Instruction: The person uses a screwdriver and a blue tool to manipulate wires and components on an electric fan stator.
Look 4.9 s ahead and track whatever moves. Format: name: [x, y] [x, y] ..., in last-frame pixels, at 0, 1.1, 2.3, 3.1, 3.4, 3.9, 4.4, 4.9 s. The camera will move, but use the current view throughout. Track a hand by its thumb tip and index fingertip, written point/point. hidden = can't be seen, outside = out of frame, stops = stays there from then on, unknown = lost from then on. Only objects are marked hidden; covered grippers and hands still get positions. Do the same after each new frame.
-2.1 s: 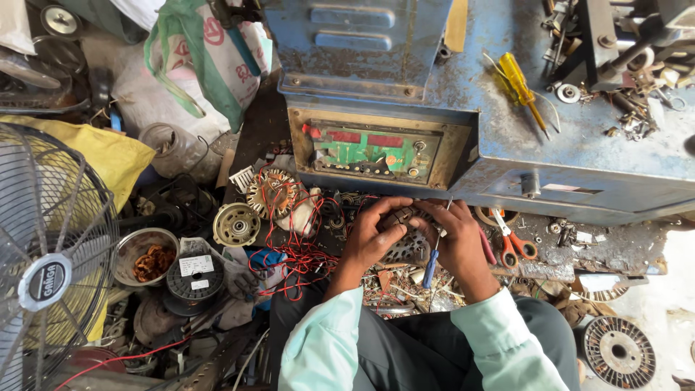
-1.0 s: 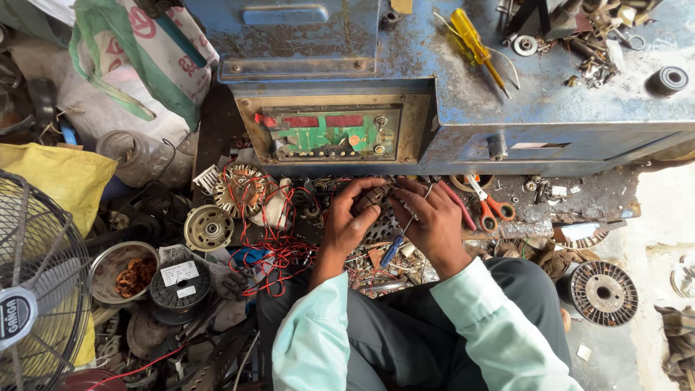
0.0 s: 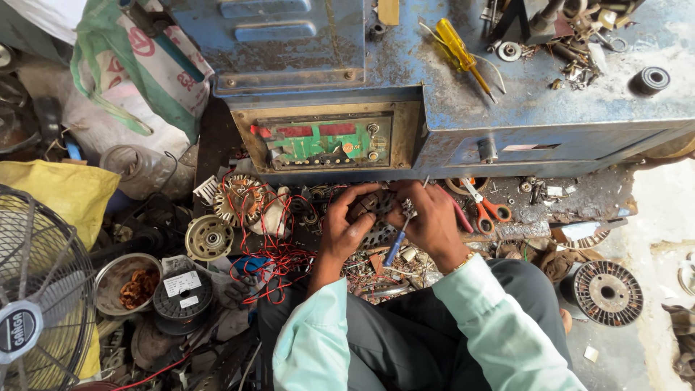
blue-handled screwdriver: [403, 230] [390, 233] [397, 237] [381, 245] [383, 241] [383, 238] [380, 243] [393, 251]
dark perforated fan stator: [377, 218] [374, 223] [377, 228] [364, 234] [367, 233] [365, 233] [360, 237] [379, 245]
green and white printed bag: [147, 71] [147, 71] [147, 71] [142, 56] [109, 68] [70, 119] [61, 106] [152, 101]
left hand: [370, 217]/[377, 188] [371, 218]/[379, 192] [376, 213]/[378, 194] [89, 34]/[76, 29] [85, 59]/[78, 63] [191, 162]/[171, 100] [171, 154]/[155, 107] [195, 167]/[170, 148]
right hand: [390, 209]/[399, 190] [387, 207]/[392, 196] [382, 208]/[393, 195] [366, 220]/[373, 197] [367, 219]/[376, 197] [371, 212]/[377, 190] [367, 217]/[373, 194] [377, 227]/[390, 205]

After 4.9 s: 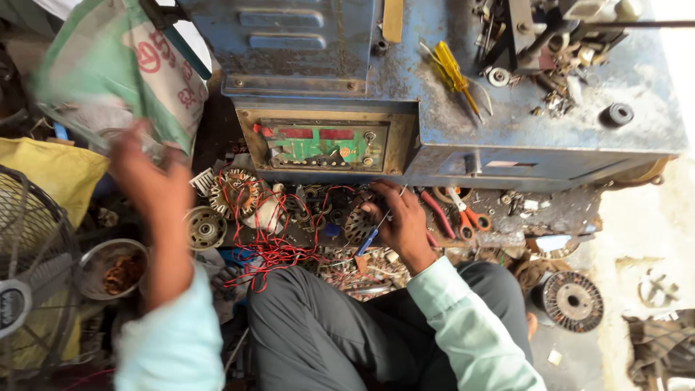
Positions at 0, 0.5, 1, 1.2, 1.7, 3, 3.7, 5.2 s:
blue-handled screwdriver: [378, 228] [415, 221] [408, 221] [408, 215] [406, 203] [377, 206] [408, 194] [389, 207]
dark perforated fan stator: [364, 223] [359, 200] [351, 201] [349, 201] [350, 202] [347, 202] [349, 201] [354, 198]
green and white printed bag: [125, 78] [128, 52] stops
left hand: [175, 147]/[147, 128] [360, 198]/[354, 177] [351, 195]/[352, 176] [352, 195]/[350, 177] [353, 195]/[350, 177] [353, 197]/[352, 178] [351, 195]/[355, 173] [347, 193]/[355, 169]
right hand: [362, 206]/[375, 184] [398, 180]/[386, 165] [371, 199]/[370, 190] [370, 199]/[367, 186] [362, 194]/[365, 188] [357, 196]/[363, 184] [368, 194]/[371, 183] [364, 189]/[367, 178]

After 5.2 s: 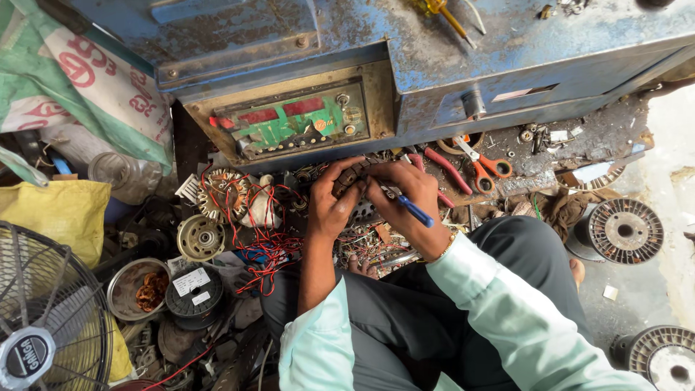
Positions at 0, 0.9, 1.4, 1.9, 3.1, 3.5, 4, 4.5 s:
blue-handled screwdriver: [400, 198] [421, 162] [420, 156] [401, 146] [416, 171] [395, 211] [390, 208] [392, 201]
right hand: [371, 182]/[372, 170] [379, 179]/[379, 168] [376, 177]/[376, 170] [374, 171]/[376, 166] [375, 180]/[377, 174] [384, 196]/[375, 174] [367, 182]/[382, 182] [367, 180]/[387, 180]

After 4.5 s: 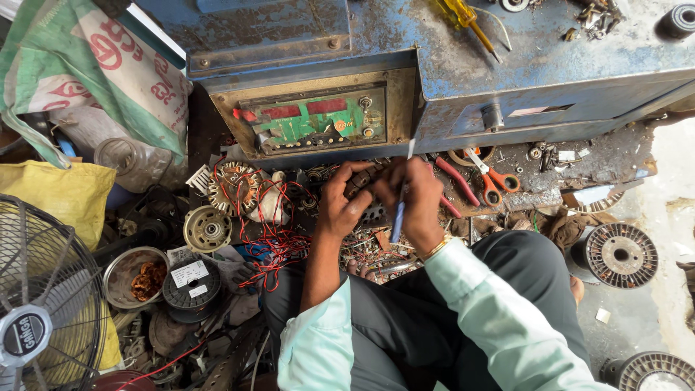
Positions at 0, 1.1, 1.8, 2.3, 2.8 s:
blue-handled screwdriver: [402, 202] [429, 183] [429, 176] [430, 154] [409, 177]
left hand: [370, 193]/[373, 170] [378, 183]/[372, 163] [379, 190]/[376, 159] stops
right hand: [378, 180]/[399, 181] [392, 178]/[393, 169] [391, 174]/[393, 166] [397, 169]/[398, 166] [398, 177]/[388, 164]

